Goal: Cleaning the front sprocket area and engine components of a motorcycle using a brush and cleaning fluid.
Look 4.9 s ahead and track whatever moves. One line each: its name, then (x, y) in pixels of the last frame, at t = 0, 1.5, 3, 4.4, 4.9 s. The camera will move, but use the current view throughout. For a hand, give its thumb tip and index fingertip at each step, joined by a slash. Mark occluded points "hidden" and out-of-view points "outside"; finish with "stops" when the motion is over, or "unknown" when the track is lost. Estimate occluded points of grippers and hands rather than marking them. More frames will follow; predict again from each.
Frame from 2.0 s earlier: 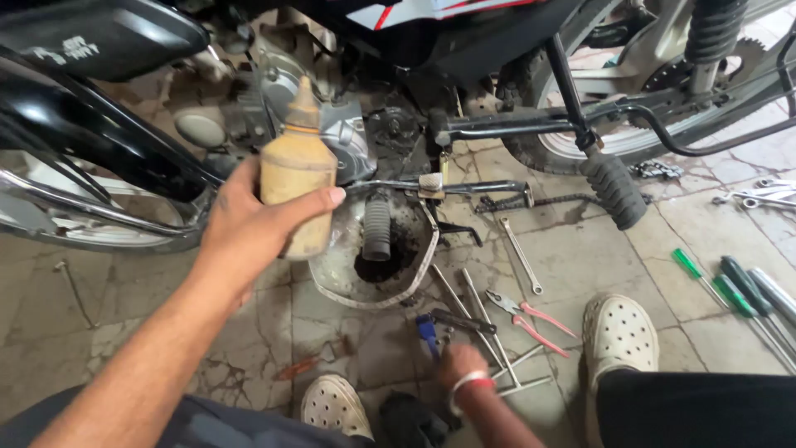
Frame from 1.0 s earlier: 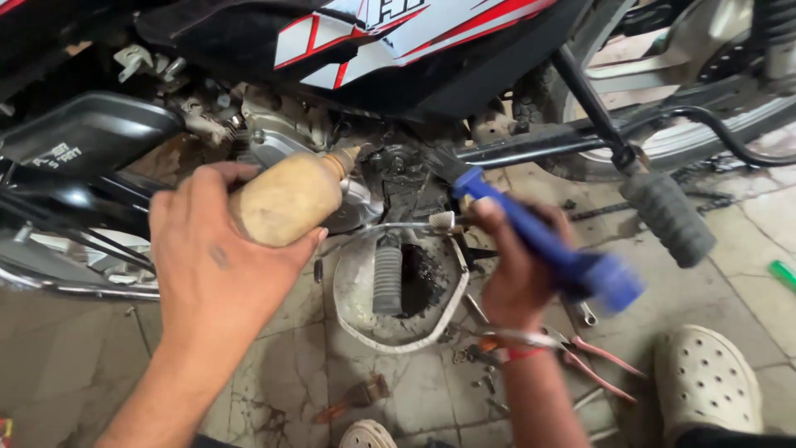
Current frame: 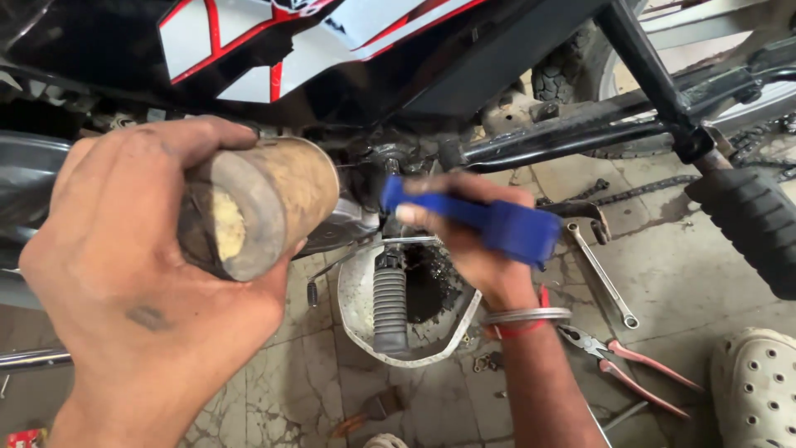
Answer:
tan plastic squeeze bottle: (264, 205) (297, 208) (303, 201) (311, 204) (305, 208)
blue chain cleaning brush: (463, 214) (448, 198) (434, 237) (422, 238) (430, 243)
left hand: (274, 216)/(233, 154) (288, 243)/(291, 146) (290, 236)/(267, 162) (302, 255)/(280, 168) (290, 256)/(276, 173)
right hand: (395, 222)/(406, 198) (399, 195)/(409, 176) (389, 216)/(385, 199) (412, 223)/(407, 192) (399, 231)/(395, 204)

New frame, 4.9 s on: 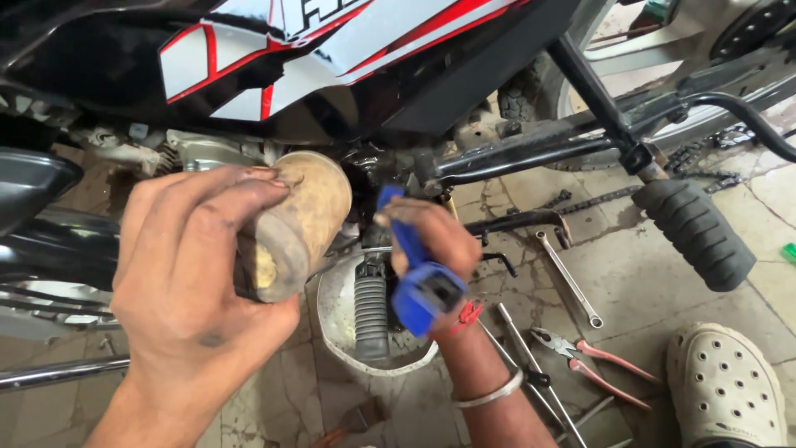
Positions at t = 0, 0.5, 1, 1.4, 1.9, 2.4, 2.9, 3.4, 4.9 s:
tan plastic squeeze bottle: (296, 221) (284, 230) (247, 228) (247, 229) (265, 242) (287, 234) (302, 209) (296, 207) (291, 205)
blue chain cleaning brush: (413, 253) (395, 245) (384, 262) (406, 254) (419, 242) (447, 203) (424, 224) (418, 219) (404, 256)
left hand: (281, 268)/(269, 189) (275, 275)/(257, 191) (249, 239)/(196, 197) (248, 234)/(206, 194) (258, 258)/(242, 192) (266, 276)/(295, 174) (283, 245)/(319, 152) (278, 255)/(314, 155) (266, 223)/(283, 166)
right hand: (383, 241)/(379, 215) (376, 209)/(380, 202) (382, 240)/(385, 228) (403, 248)/(382, 211) (386, 239)/(386, 226) (385, 232)/(397, 213) (381, 236)/(387, 215) (370, 226)/(378, 204) (378, 228)/(384, 215)

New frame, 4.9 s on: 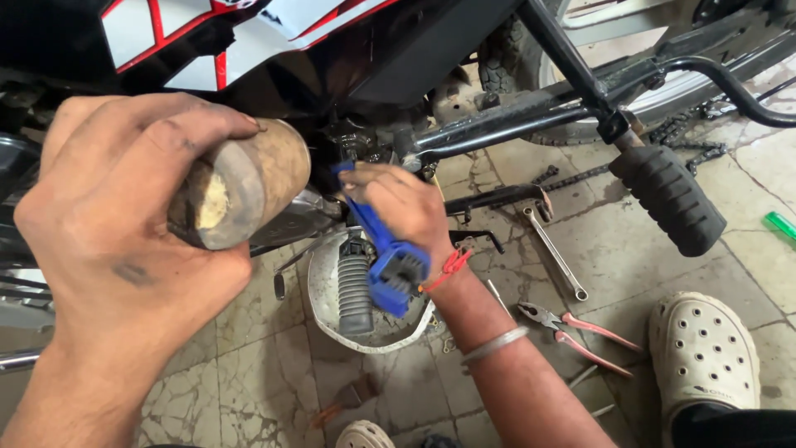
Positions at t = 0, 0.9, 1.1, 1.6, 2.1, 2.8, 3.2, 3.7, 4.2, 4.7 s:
tan plastic squeeze bottle: (245, 180) (238, 182) (239, 183) (245, 190) (242, 189) (239, 191) (237, 191) (234, 188) (230, 193) (233, 202)
blue chain cleaning brush: (377, 234) (369, 228) (360, 234) (400, 215) (384, 225) (414, 220) (377, 244) (358, 256) (390, 267) (401, 208)
left hand: (222, 201)/(230, 139) (216, 214)/(221, 134) (219, 206)/(222, 132) (229, 209)/(225, 144) (232, 212)/(218, 148) (229, 197)/(208, 160) (237, 199)/(205, 145) (222, 208)/(201, 148) (217, 220)/(191, 155) (224, 243)/(193, 170)
right hand: (349, 206)/(356, 193) (345, 207)/(339, 183) (350, 214)/(346, 196) (357, 189)/(369, 191) (360, 188)/(372, 176) (390, 206)/(404, 195) (368, 208)/(373, 203) (363, 220)/(357, 213) (375, 228)/(374, 215) (366, 173)/(372, 172)

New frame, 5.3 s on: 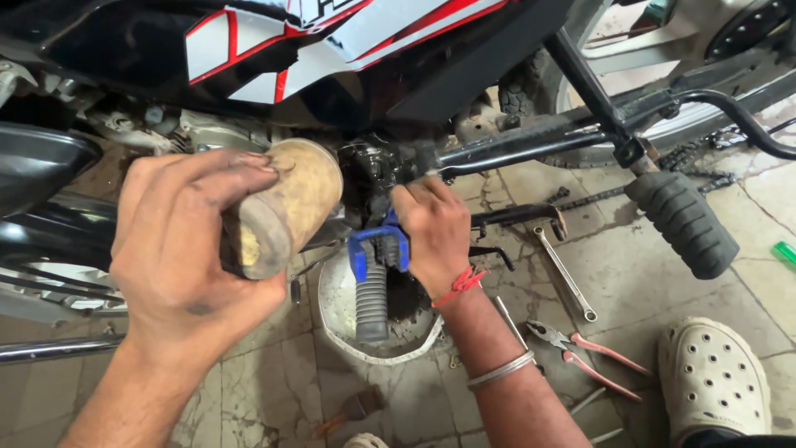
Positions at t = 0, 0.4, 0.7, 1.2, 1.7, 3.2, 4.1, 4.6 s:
blue chain cleaning brush: (384, 236) (388, 238) (380, 249) (433, 237) (481, 223) (410, 235) (391, 249) (393, 232)
left hand: (275, 243)/(258, 173) (277, 239)/(262, 171) (281, 252)/(269, 175) (282, 247)/(265, 174) (277, 221)/(256, 171) (274, 233)/(252, 168) (257, 243)/(237, 179) (274, 250)/(256, 180)
right hand: (396, 221)/(401, 210) (393, 212)/(396, 203) (366, 229)/(379, 218) (414, 201)/(422, 200) (433, 195)/(448, 211) (386, 209)/(395, 205) (371, 245)/(368, 211) (372, 219)/(372, 195)

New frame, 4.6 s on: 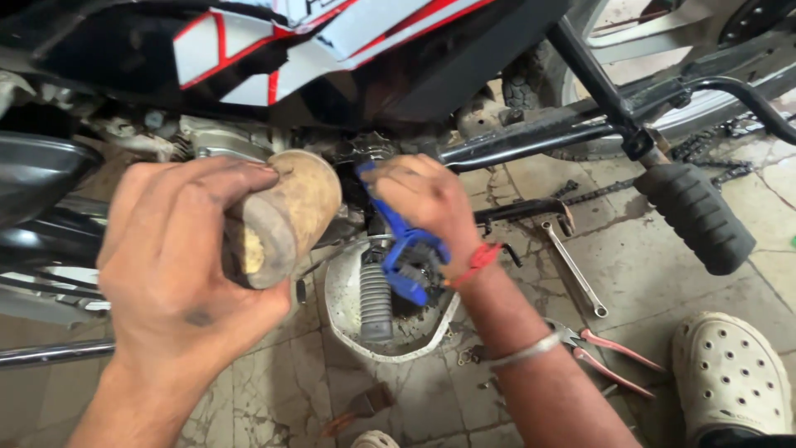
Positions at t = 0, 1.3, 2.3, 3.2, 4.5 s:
tan plastic squeeze bottle: (285, 217) (278, 220) (275, 201) (276, 193) (289, 193)
blue chain cleaning brush: (398, 230) (389, 260) (406, 222) (433, 208) (428, 214)
left hand: (277, 250)/(255, 179) (266, 252)/(255, 184) (264, 247)/(258, 155) (275, 212)/(254, 162) (272, 225)/(266, 160)
right hand: (377, 217)/(377, 193) (385, 232)/(380, 224) (375, 197)/(378, 200) (391, 208)/(397, 211) (403, 223)/(401, 212)

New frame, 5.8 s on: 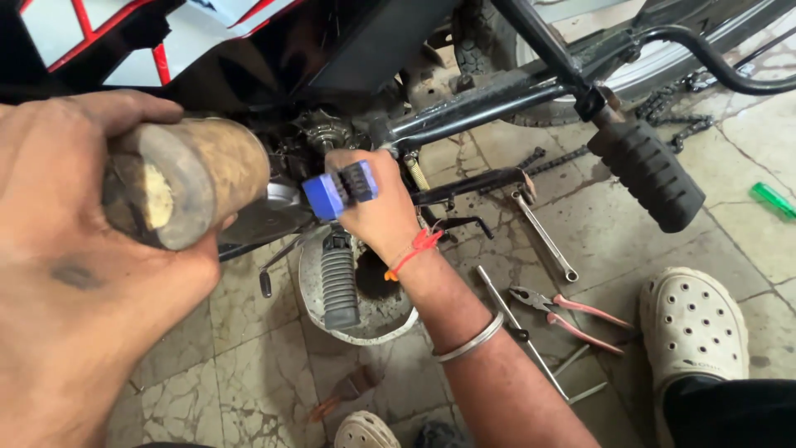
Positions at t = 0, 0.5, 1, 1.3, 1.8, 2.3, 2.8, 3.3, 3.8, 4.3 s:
tan plastic squeeze bottle: (193, 180) (191, 192) (191, 196) (189, 198) (187, 195) (183, 196) (182, 201) (198, 248) (204, 283) (190, 277)
blue chain cleaning brush: (338, 189) (337, 233) (361, 207) (349, 219) (357, 215) (355, 206) (343, 223) (359, 217) (363, 218) (348, 242)
left hand: (209, 205)/(165, 134) (189, 213)/(150, 160) (179, 211)/(148, 165) (177, 217)/(143, 172) (169, 210)/(141, 169) (170, 204)/(133, 175) (172, 209)/(131, 171) (200, 273)/(140, 229) (218, 317)/(146, 276) (213, 305)/(136, 268)
right hand: (326, 186)/(340, 194) (339, 204)/(344, 197) (322, 195)/(325, 187) (325, 210)/(324, 194) (316, 183)/(322, 179) (325, 178)/(333, 177) (312, 210)/(314, 194) (325, 196)/(329, 194) (332, 183)/(336, 179) (335, 216)/(324, 199)

